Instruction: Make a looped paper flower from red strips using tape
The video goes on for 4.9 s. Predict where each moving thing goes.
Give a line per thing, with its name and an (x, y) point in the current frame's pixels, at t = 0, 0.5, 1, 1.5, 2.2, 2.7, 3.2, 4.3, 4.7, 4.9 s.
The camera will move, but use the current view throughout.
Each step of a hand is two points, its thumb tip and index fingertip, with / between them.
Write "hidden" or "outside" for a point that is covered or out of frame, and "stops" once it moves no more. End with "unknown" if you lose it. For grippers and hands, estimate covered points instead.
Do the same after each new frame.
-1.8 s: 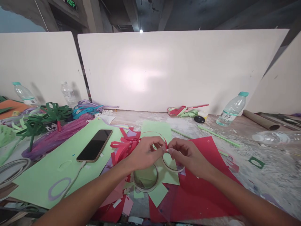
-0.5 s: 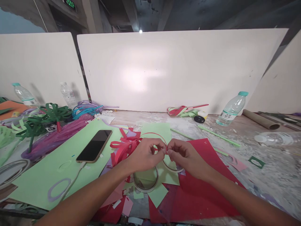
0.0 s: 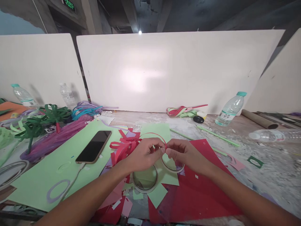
bunch of red paper strips: (127, 146) (128, 146) (131, 141) (138, 141) (143, 141) (142, 138) (142, 133) (130, 138) stops
left hand: (166, 150)/(165, 155) (163, 142)/(160, 151) (142, 140)/(137, 146) (127, 142)/(128, 149) (129, 158)/(121, 157) (158, 150)/(150, 156) (144, 124)/(144, 128) (130, 120)/(131, 118) (121, 116)/(122, 112) (126, 120)/(126, 114)
right hand: (165, 150)/(166, 155) (164, 155)/(165, 160) (151, 147)/(154, 147) (161, 133)/(166, 136) (167, 130)/(170, 134) (166, 140)/(166, 143) (173, 141)/(170, 145) (159, 144)/(159, 149) (148, 176)/(149, 167) (151, 194)/(153, 192)

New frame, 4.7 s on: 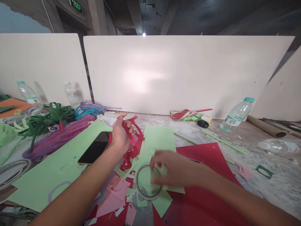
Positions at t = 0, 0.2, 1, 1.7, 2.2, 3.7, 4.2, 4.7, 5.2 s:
thin white tape roll: (178, 166) (178, 166) (177, 165) (167, 147) (164, 148) (173, 151) (170, 161) (171, 164) (169, 166)
thin white tape roll: (150, 182) (148, 180) (160, 145) stops
left hand: (126, 117)/(127, 113) (130, 122)/(131, 116) (145, 128)/(146, 128) (162, 144)/(160, 136) (172, 163)/(165, 140) (173, 158)/(173, 157) (168, 161)/(170, 159) (167, 161)/(171, 162) (166, 163)/(170, 166)
right hand: (152, 182)/(153, 172) (156, 201)/(157, 199) (176, 162)/(180, 163) (172, 162)/(172, 166) (172, 163)/(169, 156) (172, 156)/(174, 146) (171, 158)/(181, 171) (170, 161)/(178, 174) (169, 163)/(179, 175)

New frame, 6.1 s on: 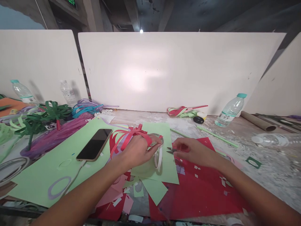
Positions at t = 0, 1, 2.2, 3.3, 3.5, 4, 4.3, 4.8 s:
red-handled thread snips: (176, 151) (176, 153) (171, 148) stops
right hand: (174, 154)/(175, 154) (178, 155)/(183, 156) (170, 152)/(166, 147) stops

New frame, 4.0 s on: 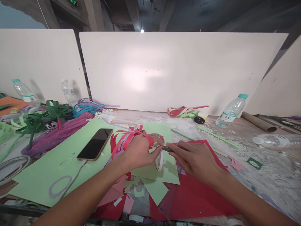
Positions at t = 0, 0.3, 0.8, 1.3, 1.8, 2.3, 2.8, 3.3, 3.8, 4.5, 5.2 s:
thin white tape roll: (160, 159) (160, 159) (160, 159) (171, 165) stops
red-handled thread snips: (169, 149) (169, 149) (170, 149) (173, 157) (173, 161) stops
left hand: (160, 147)/(163, 147) (160, 147)/(163, 147) (161, 146)/(163, 147) (162, 138)/(159, 143) (171, 154)/(162, 156) (163, 141)/(163, 147) (156, 132)/(162, 134) (167, 145)/(165, 151) (160, 144)/(159, 151) (160, 149)/(155, 154) (162, 149)/(156, 155)
right hand: (172, 153)/(166, 146) (172, 153)/(166, 146) (173, 153)/(167, 145) (172, 157)/(168, 156) (176, 154)/(169, 154) (176, 150)/(174, 153) (158, 146)/(167, 147) (168, 139)/(180, 143) (165, 145)/(167, 151) (164, 148)/(166, 155) (162, 149)/(166, 154)

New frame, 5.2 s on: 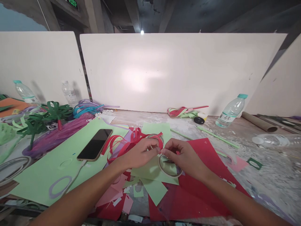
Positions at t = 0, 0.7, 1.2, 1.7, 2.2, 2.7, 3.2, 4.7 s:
bunch of red paper strips: (133, 139) (133, 138) (136, 137) (129, 149) (128, 147) (147, 125) (153, 120) (147, 129)
red-handled thread snips: (171, 161) (171, 161) (171, 161) (171, 161) (171, 161) (171, 161) (171, 161) (176, 152)
left hand: (161, 149)/(156, 155) (155, 143)/(153, 147) (155, 138)/(153, 147) (124, 142)/(117, 147) (124, 156)/(120, 157) (137, 131)/(131, 131) (150, 120)/(150, 115) (167, 175)/(167, 165)
right hand: (161, 149)/(165, 154) (164, 145)/(167, 154) (161, 152)/(158, 156) (144, 162)/(147, 152) (139, 149)/(145, 152) (157, 115)/(158, 121) (156, 110)/(155, 115) (179, 159)/(181, 157)

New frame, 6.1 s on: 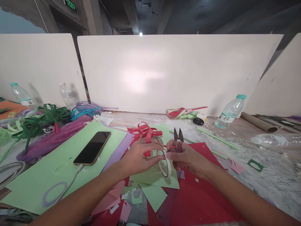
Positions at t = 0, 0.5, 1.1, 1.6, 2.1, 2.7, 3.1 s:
thin white tape roll: (164, 164) (163, 167) (160, 165) (161, 165) (162, 167) (162, 168) (159, 169)
red-handled thread snips: (179, 142) (175, 146) (170, 147) (171, 151) stops
left hand: (163, 156)/(165, 152) (162, 157)/(164, 159) (157, 146)/(159, 149) (157, 148)/(159, 150) (157, 150)/(161, 151) (158, 149)/(161, 151) (158, 147)/(160, 151)
right hand: (167, 155)/(169, 151) (164, 161)/(167, 158) (173, 146)/(172, 155) (172, 153)/(170, 157) (172, 155)/(167, 153) (171, 156)/(165, 153) (173, 155)/(167, 149)

